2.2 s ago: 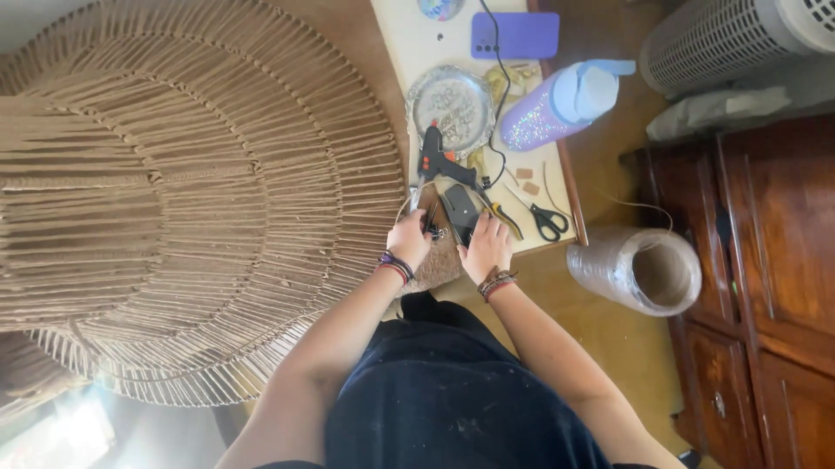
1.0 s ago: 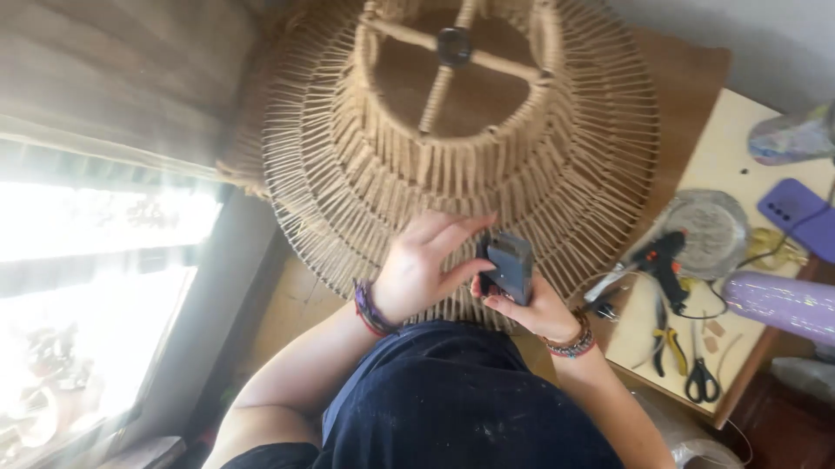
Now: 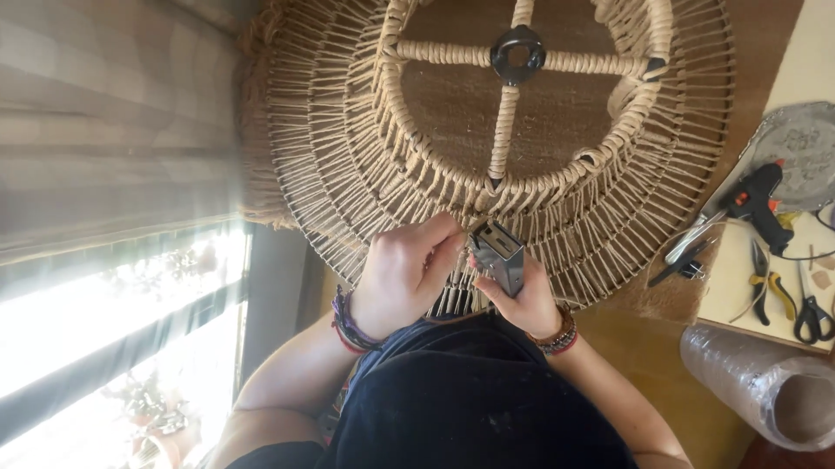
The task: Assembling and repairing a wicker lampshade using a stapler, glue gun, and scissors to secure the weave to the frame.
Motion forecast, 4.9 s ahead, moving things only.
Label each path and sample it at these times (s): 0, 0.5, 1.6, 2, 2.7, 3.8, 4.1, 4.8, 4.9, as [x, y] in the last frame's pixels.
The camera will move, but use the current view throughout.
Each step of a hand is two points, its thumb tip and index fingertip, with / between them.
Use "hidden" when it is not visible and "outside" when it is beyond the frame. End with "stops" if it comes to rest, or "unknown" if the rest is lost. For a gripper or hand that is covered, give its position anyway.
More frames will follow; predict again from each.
black plier stapler: [500, 257] [498, 259] [507, 273] [556, 276] [748, 296] [726, 265] stops
yellow-handled pliers: [765, 281] [765, 281] [765, 281] [765, 281] [765, 281] outside outside [545, 261] [527, 253]
loose strand of tan cord: hidden [457, 311] [457, 313] [573, 268] [682, 226] [710, 217] stops
left hand: [458, 239]/[458, 252] [456, 235]/[461, 245] [460, 240]/[467, 249] [506, 258]/[485, 241] [693, 287]/[682, 272] outside/[833, 288] outside [491, 252]/[477, 242] [497, 244]/[489, 248]
right hand: [472, 281]/[487, 274] [483, 286]/[493, 274] [489, 301]/[497, 281] [516, 296]/[520, 279] [740, 313]/[748, 307] outside [807, 328]/outside [551, 280]/[526, 283] [532, 284]/[498, 267]

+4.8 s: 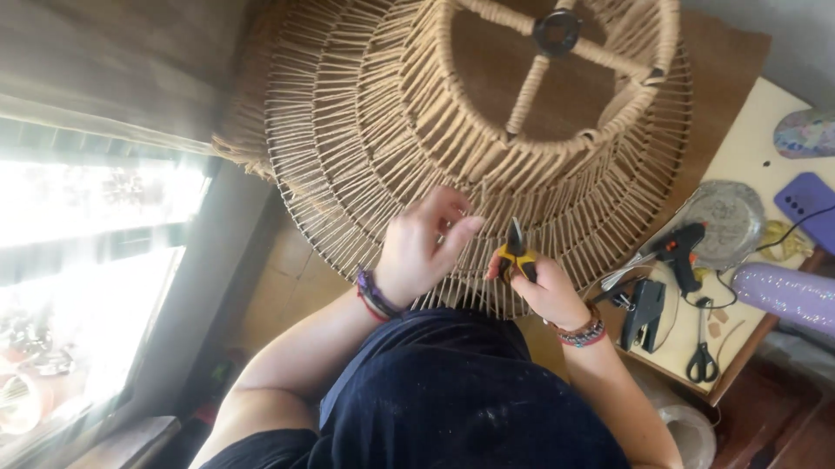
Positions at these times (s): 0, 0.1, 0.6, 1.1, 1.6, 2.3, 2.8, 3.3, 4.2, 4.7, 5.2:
yellow-handled pliers: [514, 253] [499, 243] [485, 251] [490, 235] [488, 240] [579, 297] [700, 331] [702, 329] [740, 372] stops
black hot glue gun: [680, 249] [680, 249] [680, 249] [680, 249] [680, 249] [680, 249] [680, 249] [680, 249] [677, 239] [704, 231] [747, 290]
small brown patch: [720, 315] [720, 315] [720, 315] [720, 315] [720, 315] [720, 315] [720, 315] [710, 305] [741, 308] hidden hidden
loose strand of tan cord: [644, 262] [644, 262] [644, 262] [644, 262] [644, 262] [644, 262] [644, 262] [644, 262] [731, 287] [806, 300] [789, 354]
left hand: [480, 219]/[467, 209] [486, 215]/[476, 219] [459, 200]/[453, 214] [456, 205]/[457, 216] [464, 204]/[453, 217] [623, 298]/[627, 292] [710, 333]/[695, 326] [709, 333]/[694, 316] [747, 298]/[734, 317] [761, 320]/[741, 328] [764, 320]/[741, 333]
right hand: [515, 272]/[492, 269] [497, 273]/[470, 251] [465, 277]/[474, 281] [467, 257]/[469, 263] [479, 257]/[472, 260] [563, 305]/[569, 283] [719, 363]/[713, 355] [716, 309]/[721, 307] [677, 273]/[705, 254] [702, 250]/[713, 253] [757, 313]/[787, 292]

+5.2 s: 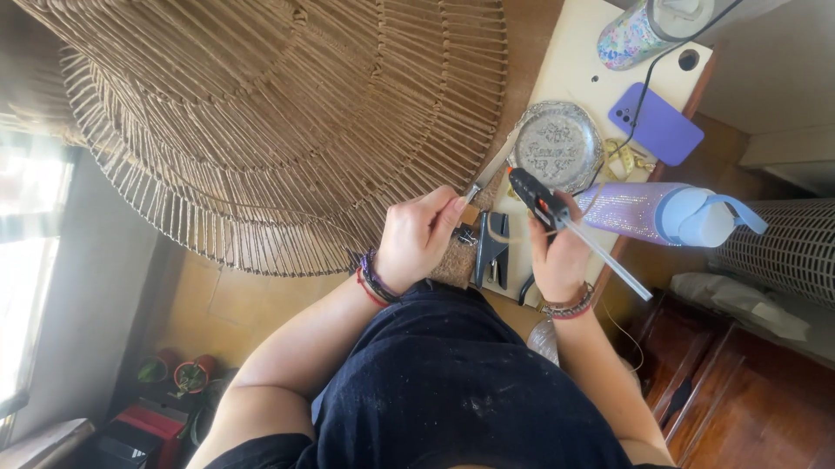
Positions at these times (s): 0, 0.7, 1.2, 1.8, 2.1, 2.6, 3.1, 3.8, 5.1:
black hot glue gun: [538, 198] [505, 201] [513, 183] [656, 150] [619, 191] [526, 233] [359, 200] [384, 204] [383, 210]
small brown patch: hidden [488, 252] [504, 254] [472, 252] [448, 250] [375, 245] [165, 186] [208, 185] [197, 203]
loose strand of tan cord: [502, 238] [489, 157] [510, 161] [474, 270] [479, 242] [406, 296] hidden hidden hidden
left hand: [459, 201]/[454, 221] [490, 238]/[489, 249] [509, 241]/[513, 250] [458, 207]/[469, 212] [463, 210]/[470, 220] [355, 227]/[350, 250] [157, 166]/[141, 197] [195, 176]/[195, 198] [179, 196]/[189, 216]
right hand: [533, 217]/[558, 191] [508, 217]/[510, 176] [530, 200]/[537, 149] [630, 179]/[632, 167] [610, 212]/[604, 197] [536, 272]/[535, 217] [347, 223]/[367, 188] [378, 221]/[383, 197] [384, 228]/[395, 198]

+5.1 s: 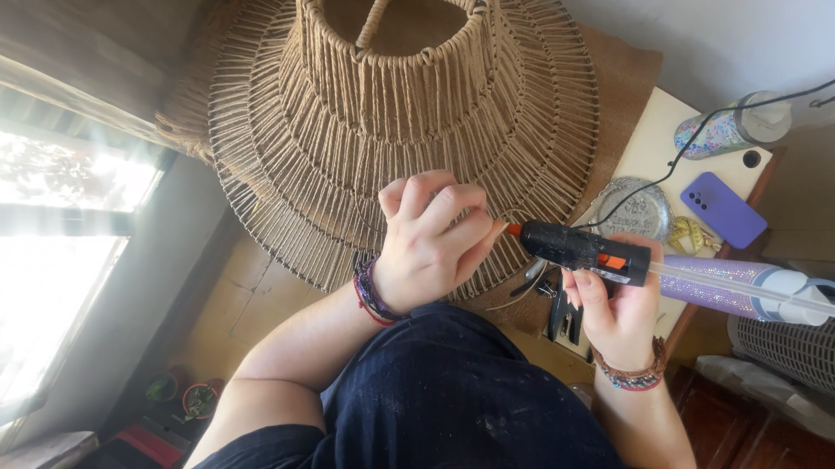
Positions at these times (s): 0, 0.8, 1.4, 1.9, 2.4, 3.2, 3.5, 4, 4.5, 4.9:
black hot glue gun: [584, 253] [576, 266] [594, 244] [600, 225] stops
small brown patch: [502, 227] [506, 228] [509, 230] [502, 220] [351, 163] [346, 103] [353, 111] [356, 109] hidden hidden
loose strand of tan cord: hidden hidden hidden hidden [387, 212] [337, 180] [342, 169] [340, 168] [343, 175] [345, 181]
left hand: [499, 220]/[477, 236] [506, 217]/[481, 238] [512, 215]/[495, 228] [506, 209]/[509, 214] [348, 151]/[355, 143] [338, 98]/[347, 108] [346, 107]/[347, 115] [353, 111]/[349, 115] [356, 123]/[352, 122] [362, 145]/[368, 136]
right hand: [586, 268]/[601, 243] [574, 278]/[600, 254] [590, 252]/[622, 240] [609, 237]/[624, 217] [406, 182]/[395, 176] [343, 162]/[341, 177] [346, 157]/[343, 171] [348, 157]/[344, 166] [346, 159]/[348, 176] [349, 165]/[350, 177]

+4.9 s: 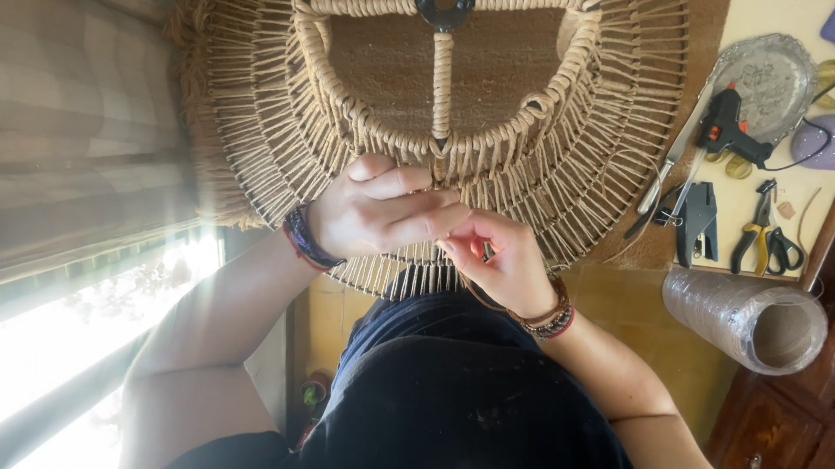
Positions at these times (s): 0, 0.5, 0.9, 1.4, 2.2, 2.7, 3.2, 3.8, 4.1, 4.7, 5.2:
left hand: [461, 223]/[467, 214] [457, 212]/[461, 214] [458, 207]/[462, 210] [462, 209]/[459, 211] [434, 215]/[436, 205] [446, 214]/[442, 202] [454, 220]/[452, 200] [451, 209]/[448, 210] [448, 207]/[447, 210] [662, 285]/[682, 271] [768, 268]/[785, 260]
right hand: [448, 240]/[453, 251] [452, 236]/[455, 250] [454, 236]/[454, 244] [453, 238]/[454, 248] [442, 240]/[445, 250] [439, 228]/[444, 233] [464, 200]/[460, 201] [465, 200]/[460, 203] [465, 202]/[461, 205] [629, 257]/[622, 251] [794, 264]/[804, 254]

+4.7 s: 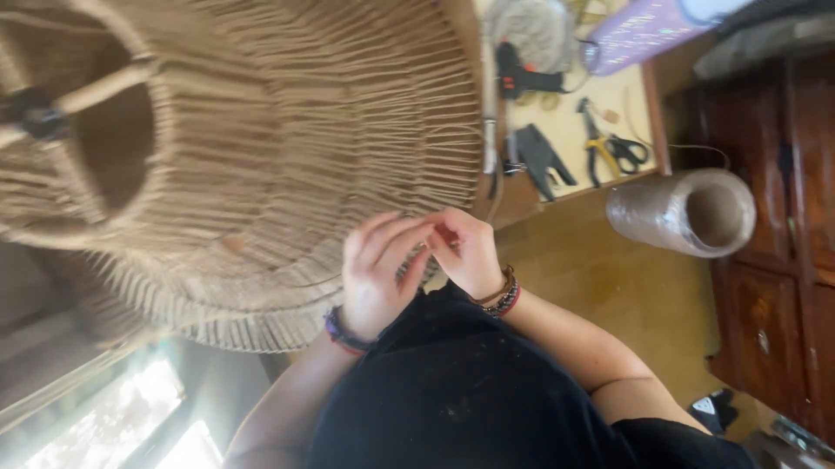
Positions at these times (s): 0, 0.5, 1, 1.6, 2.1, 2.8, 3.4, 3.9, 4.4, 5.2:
black-handled scissors: [621, 149] [621, 149] [613, 147] [532, 180] [333, 242] [256, 225] [312, 261] [298, 274] [289, 273] [374, 232]
left hand: [428, 244]/[431, 226] [603, 175]/[614, 161] [590, 188]/[619, 150] [548, 174]/[540, 170] [216, 293]/[187, 288] [237, 257]/[231, 246] [229, 266]/[220, 249] [234, 267]/[224, 250] [235, 264]/[223, 249] [295, 271]/[278, 253]
right hand: [428, 227]/[422, 224] [633, 160]/[635, 149] [624, 169]/[637, 149] [548, 208]/[533, 177] [337, 282]/[325, 250] [222, 250]/[230, 224] [308, 300]/[305, 269] [296, 311]/[296, 290] [283, 308]/[290, 292] [371, 268]/[373, 233]

